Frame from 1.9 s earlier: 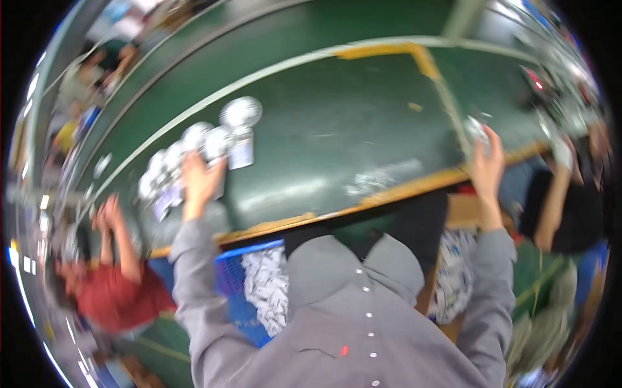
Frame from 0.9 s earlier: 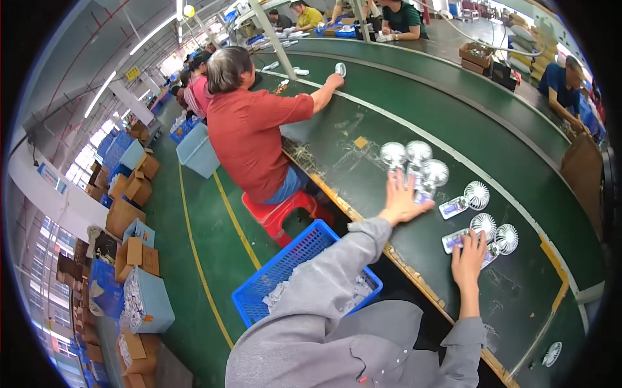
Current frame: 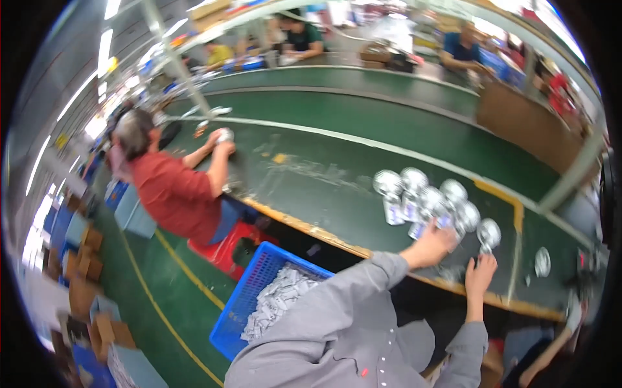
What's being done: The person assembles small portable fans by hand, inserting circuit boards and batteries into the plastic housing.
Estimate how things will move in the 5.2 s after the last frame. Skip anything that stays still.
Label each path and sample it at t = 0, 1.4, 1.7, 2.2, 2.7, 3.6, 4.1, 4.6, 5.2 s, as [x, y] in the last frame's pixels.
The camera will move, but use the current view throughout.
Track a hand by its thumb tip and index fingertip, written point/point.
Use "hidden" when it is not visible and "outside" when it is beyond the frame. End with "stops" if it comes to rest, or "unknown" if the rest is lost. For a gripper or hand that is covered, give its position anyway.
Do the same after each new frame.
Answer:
small white portable fan: [489, 233] [518, 319] [524, 304] [525, 314] [520, 325] [500, 303] [514, 299] [522, 276] [553, 257]
small white portable fan: [466, 215] [466, 215] [466, 215] [466, 215] [466, 215] [466, 215] [466, 215] [486, 237] [486, 252]
small white portable fan: [431, 201] [456, 205] stops
small white portable fan: [413, 180] [434, 184] stops
small white portable fan: [387, 183] [424, 196] stops
left hand: [443, 249]/[452, 236] [492, 325]/[511, 315] [479, 316]/[491, 310] [471, 312]/[482, 309] [475, 321]/[480, 319] [507, 302]/[515, 296] [495, 239]/[496, 221] [480, 245]/[493, 222] [491, 278]/[508, 223]
right hand: [473, 258]/[481, 252] [526, 341]/[511, 334] [478, 341]/[477, 328] [470, 319]/[462, 326] [469, 364]/[458, 370] [481, 320]/[467, 298] [507, 305]/[493, 291] [523, 283]/[520, 283] [485, 287]/[477, 272]

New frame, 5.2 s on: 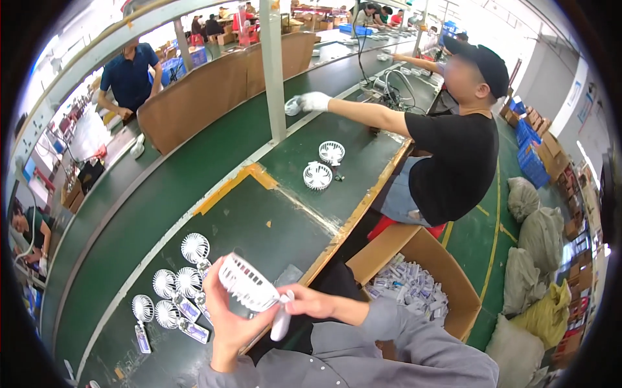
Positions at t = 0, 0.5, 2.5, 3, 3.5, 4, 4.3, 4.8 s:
small white portable fan: [248, 283] [273, 319] [315, 337] [332, 259] [344, 207] [322, 178] [324, 163] [324, 163]
small white portable fan: [195, 247] [195, 247] [195, 247] [206, 245] [200, 244] [178, 265] [225, 291] [254, 326]
left hand: [271, 306]/[219, 259] [269, 328]/[223, 318] [265, 299]/[260, 289] [219, 252]/[196, 225] [211, 249]/[181, 221] [192, 280]/[158, 245] [260, 325]/[198, 291] [278, 329]/[217, 317]
right hand: [284, 305]/[265, 302] [321, 302]/[300, 320] [310, 309]/[293, 343] [350, 241]/[334, 240] [368, 208]/[348, 195] [321, 196]/[319, 185] [270, 316]/[252, 288] [357, 295]/[319, 272]

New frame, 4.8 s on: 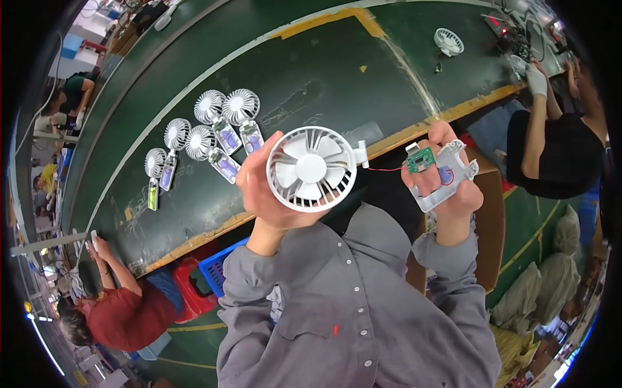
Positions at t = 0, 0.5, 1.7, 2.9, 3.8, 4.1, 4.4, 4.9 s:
small white portable fan: [311, 169] [389, 179] [288, 163] [377, 154] [429, 52] stops
small white portable fan: [241, 107] [241, 107] [241, 107] [239, 108] [269, 93] [274, 90] [291, 103] [413, 209]
left hand: [333, 188]/[262, 143] [386, 173]/[400, 156] [353, 184]/[362, 174] [268, 133]/[246, 108] [293, 116]/[248, 74] [305, 133]/[235, 67] [310, 140]/[258, 79] [363, 215]/[384, 196]
right hand: [468, 188]/[426, 133] [416, 159]/[402, 147] [452, 206]/[452, 198] [414, 143]/[393, 132] [420, 68]/[430, 62] [376, 122]/[392, 82] [359, 200]/[346, 212] [373, 203]/[381, 225]

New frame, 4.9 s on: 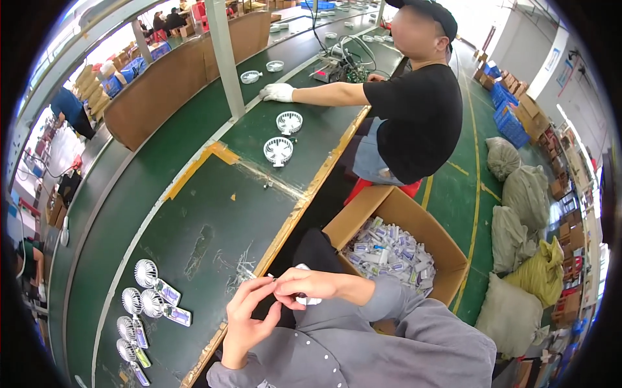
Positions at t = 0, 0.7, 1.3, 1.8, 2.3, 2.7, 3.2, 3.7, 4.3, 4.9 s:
small white portable fan: [302, 281] [263, 300] [278, 329] [263, 387] outside [286, 314] [265, 348] [248, 246] [272, 178] [261, 201]
small white portable fan: [132, 301] [132, 301] [132, 301] [132, 301] [132, 301] [132, 301] [132, 301] [132, 301] [138, 282] [151, 266]
small white fan with green battery: [126, 328] [126, 328] [126, 328] [126, 328] [126, 328] [126, 328] [126, 328] [129, 324] [131, 306] [140, 288]
small white portable fan: [125, 349] [125, 349] [125, 349] [125, 349] [125, 349] [125, 349] [125, 349] [127, 345] [124, 331] [136, 314]
left hand: [275, 305]/[276, 285] [280, 308]/[285, 302] [337, 324]/[344, 311] [323, 333]/[327, 322] [235, 377]/[235, 371] [255, 345]/[254, 338] [197, 343]/[191, 335] [148, 336]/[128, 337] [132, 322]/[113, 323] [153, 299]/[129, 298]
right hand: [278, 293]/[294, 304] [289, 309]/[301, 322] [355, 314]/[357, 322] [305, 357]/[324, 354] [299, 358]/[317, 367] [319, 271]/[318, 257] [254, 313]/[252, 322] [258, 228]/[241, 239] [285, 171]/[274, 181] [291, 179]/[276, 211]

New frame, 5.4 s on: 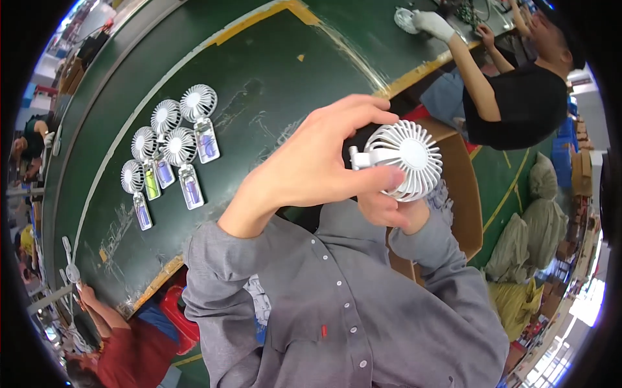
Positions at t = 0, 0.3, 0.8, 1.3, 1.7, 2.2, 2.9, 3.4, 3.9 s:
small white portable fan: [403, 160] [399, 154] [372, 136] [367, 129] [371, 113] [367, 72] [379, 29] [390, 30] [399, 31]
left hand: [390, 173]/[397, 119] [403, 166]/[399, 123] [367, 142]/[368, 106] [362, 143]/[341, 104] [371, 125]/[356, 96] [379, 79]/[350, 60] [392, 31]/[367, 15] [390, 36]/[396, 31] [401, 37]/[411, 33]
right hand: [398, 142]/[379, 182] [413, 147]/[406, 187] [392, 157]/[366, 173] [374, 159]/[364, 148] [391, 135]/[382, 135] [408, 111]/[406, 100] [420, 162]/[420, 157] [410, 179]/[410, 176] [412, 180]/[411, 177]

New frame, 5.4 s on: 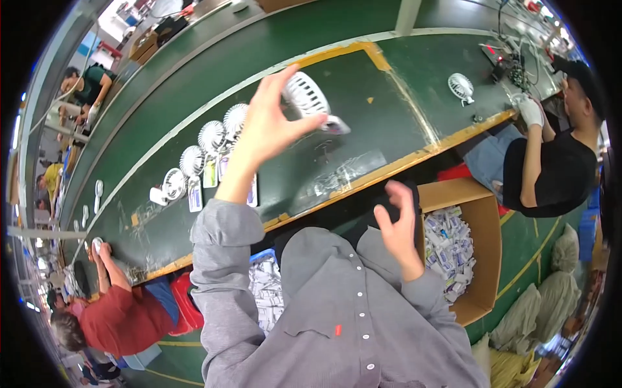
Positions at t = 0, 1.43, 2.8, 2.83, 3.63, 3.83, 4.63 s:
small white portable fan: [306, 96] [286, 239] [403, 183] [404, 179] [433, 108] [430, 86] [415, 83]
small white portable fan: [245, 153] [245, 153] [245, 153] [245, 153] [258, 125] [274, 127] [411, 206]
left hand: [322, 119]/[297, 68] [342, 232]/[340, 230] [296, 156]/[289, 131] [282, 156]/[269, 132] [274, 144]/[245, 102] [292, 157]/[253, 95] [375, 214]/[386, 195]
right hand: [378, 209]/[391, 186] [352, 221]/[345, 217] [414, 181]/[397, 171] [417, 179]/[399, 169] [442, 113]/[440, 116] [428, 103]/[442, 99] [453, 186]/[416, 194]

